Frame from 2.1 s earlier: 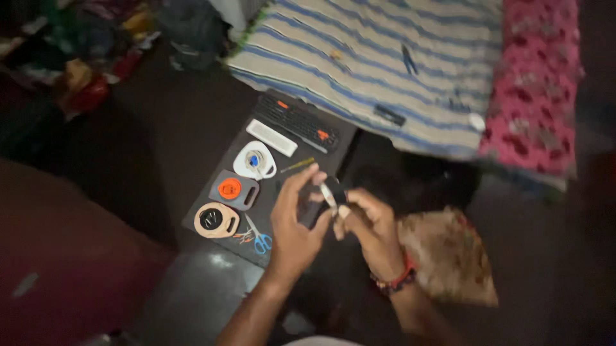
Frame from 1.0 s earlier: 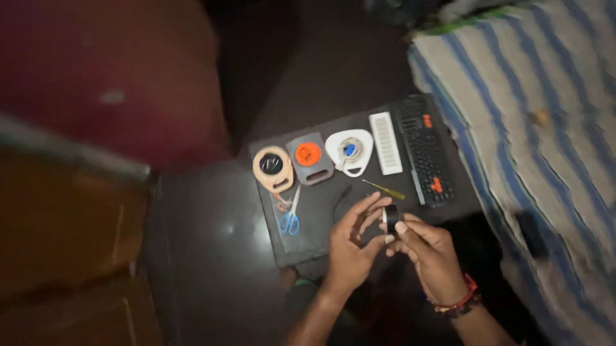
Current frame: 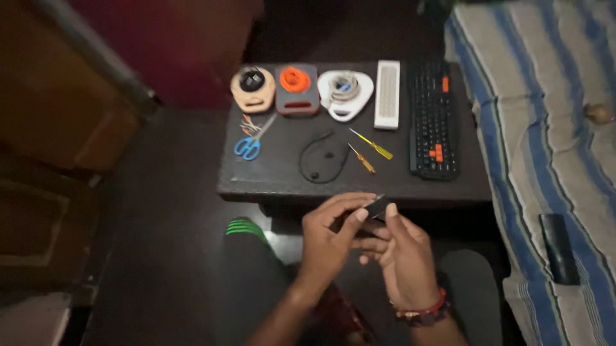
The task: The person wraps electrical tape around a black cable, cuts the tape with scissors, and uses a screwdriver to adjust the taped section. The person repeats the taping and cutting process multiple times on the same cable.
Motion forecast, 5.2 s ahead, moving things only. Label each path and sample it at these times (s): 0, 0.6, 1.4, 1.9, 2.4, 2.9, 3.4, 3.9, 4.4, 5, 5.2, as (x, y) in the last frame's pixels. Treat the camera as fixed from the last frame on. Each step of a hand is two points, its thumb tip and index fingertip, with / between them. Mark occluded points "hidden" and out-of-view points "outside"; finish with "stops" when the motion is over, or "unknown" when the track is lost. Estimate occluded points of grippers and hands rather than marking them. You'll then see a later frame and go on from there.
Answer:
black electrical tape roll: (377, 207) (366, 208) (360, 199) (354, 193) (348, 197) (345, 194) (344, 194) (344, 199) stops
left hand: (363, 210)/(371, 201) (355, 219)/(358, 210) (350, 204)/(351, 199) (342, 194)/(347, 193) (334, 204)/(344, 207) (334, 202)/(341, 193) (336, 201)/(341, 184) (343, 203)/(337, 193) (340, 205)/(342, 199) stops
right hand: (395, 209)/(368, 210) (378, 207)/(361, 235) (370, 196)/(359, 185) (364, 195)/(357, 180) (358, 197)/(352, 184) (355, 200)/(352, 185) (347, 205)/(345, 186) (352, 205)/(348, 192) stops

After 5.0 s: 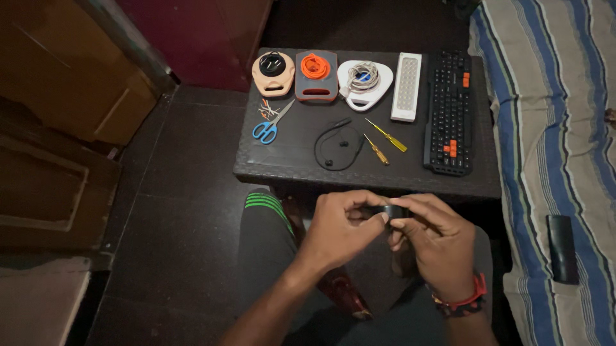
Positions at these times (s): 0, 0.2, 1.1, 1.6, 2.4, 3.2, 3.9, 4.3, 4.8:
black electrical tape roll: (391, 212) (388, 214) (397, 203) (401, 206) (408, 195) (411, 193) (404, 196) (402, 196) (410, 194)
left hand: (383, 215)/(388, 207) (383, 215)/(389, 208) (384, 208)/(382, 181) (387, 212)/(389, 185) (386, 200)/(388, 182) (391, 204)/(389, 193) (390, 203)/(380, 195) (391, 199)/(382, 193) (396, 195)/(393, 186)
right hand: (396, 218)/(393, 199) (391, 220)/(389, 201) (401, 212)/(400, 198) (402, 220)/(400, 206) (409, 209)/(410, 197) (403, 208)/(404, 195) (397, 209)/(398, 197) (397, 208)/(398, 192) (403, 203)/(404, 189)

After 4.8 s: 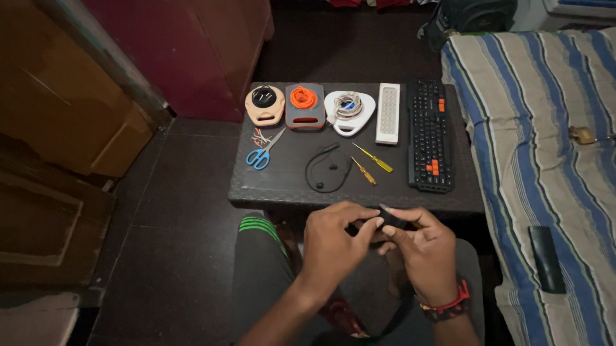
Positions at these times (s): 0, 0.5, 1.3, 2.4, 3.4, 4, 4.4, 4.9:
black electrical tape roll: (392, 217) (384, 212) (392, 208) (298, 169) (244, 178) (262, 174) (306, 199) (336, 216)
blue-handled scissors: (265, 151) (265, 151) (265, 151) (265, 151) (281, 151) (294, 158) (359, 190) (362, 205)
left hand: (378, 218)/(374, 210) (364, 209)/(365, 206) (378, 209)/(370, 199) (283, 162)/(285, 162) (236, 173)/(237, 176) (257, 167)/(255, 169) (304, 187)/(301, 188) (331, 201)/(328, 200)
right hand: (387, 226)/(388, 213) (380, 223)/(382, 207) (384, 219)/(388, 206) (303, 186)/(304, 175) (274, 166)/(280, 162) (289, 163)/(302, 173) (327, 201)/(344, 188) (339, 217)/(352, 207)

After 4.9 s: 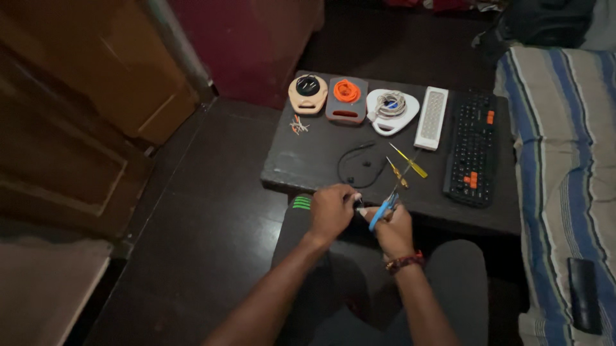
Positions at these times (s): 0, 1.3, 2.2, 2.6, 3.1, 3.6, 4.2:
black electrical tape roll: (361, 209) (348, 174) (309, 150) (301, 152) (301, 149) stops
blue-handled scissors: (389, 202) (368, 211) (317, 162) (309, 162) (320, 146) stops
left hand: (358, 194)/(355, 192) (352, 170)/(353, 166) (310, 138)/(308, 135) (289, 139)/(291, 139) (313, 141)/(312, 143) (365, 151)/(363, 154) (364, 142)/(363, 138)
right hand: (363, 211)/(377, 203) (407, 202)/(376, 251) (333, 151)/(323, 177) (312, 156)/(312, 176) (322, 155)/(329, 147) (369, 157)/(366, 157) (388, 155)/(387, 154)

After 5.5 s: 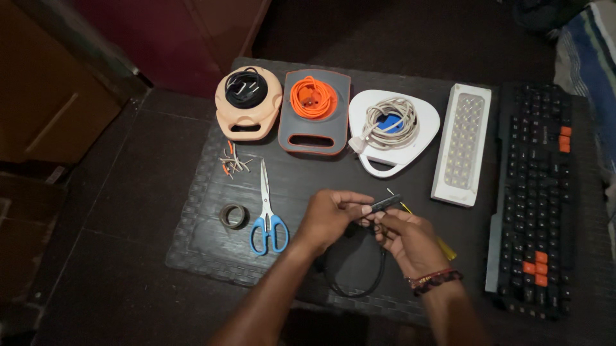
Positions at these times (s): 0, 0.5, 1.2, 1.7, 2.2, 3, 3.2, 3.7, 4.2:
black neckband earphone cable: (358, 245) (356, 246) (360, 246) (364, 243) (373, 243) (382, 240) (382, 238) (381, 233) (386, 232)
left hand: (365, 207)/(372, 200) (366, 209)/(368, 202) (367, 204)/(371, 195) (373, 204)/(372, 193) (376, 200)/(375, 194) (381, 200)/(385, 202) (377, 199)/(380, 198) (379, 198)/(380, 194) (382, 197)/(379, 189)
right hand: (382, 215)/(375, 214) (378, 218)/(373, 218) (378, 214)/(371, 210) (381, 212)/(375, 207) (387, 212)/(383, 207) (397, 206)/(393, 204) (397, 205)/(391, 203) (390, 202)/(390, 199) (389, 202)/(389, 195)

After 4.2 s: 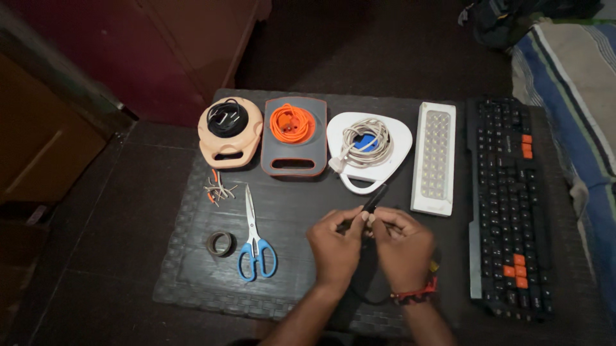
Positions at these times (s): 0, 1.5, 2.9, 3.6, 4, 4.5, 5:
black electrical tape roll: (221, 243) (221, 243) (221, 243) (221, 243) (221, 243) (221, 243) (243, 238)
black neckband earphone cable: (369, 248) (366, 250) (346, 251) (345, 250) (342, 250) (332, 242) (313, 242)
left hand: (365, 214)/(361, 206) (361, 216)/(364, 204) (341, 215)/(344, 225) (345, 221)/(337, 222) (345, 223)/(342, 214) (325, 211)/(322, 213) (235, 226)/(211, 213)
right hand: (373, 218)/(372, 211) (372, 216)/(371, 210) (350, 222)/(348, 220) (355, 216)/(351, 221) (353, 218)/(351, 223) (350, 218)/(351, 214) (318, 217)/(316, 205)

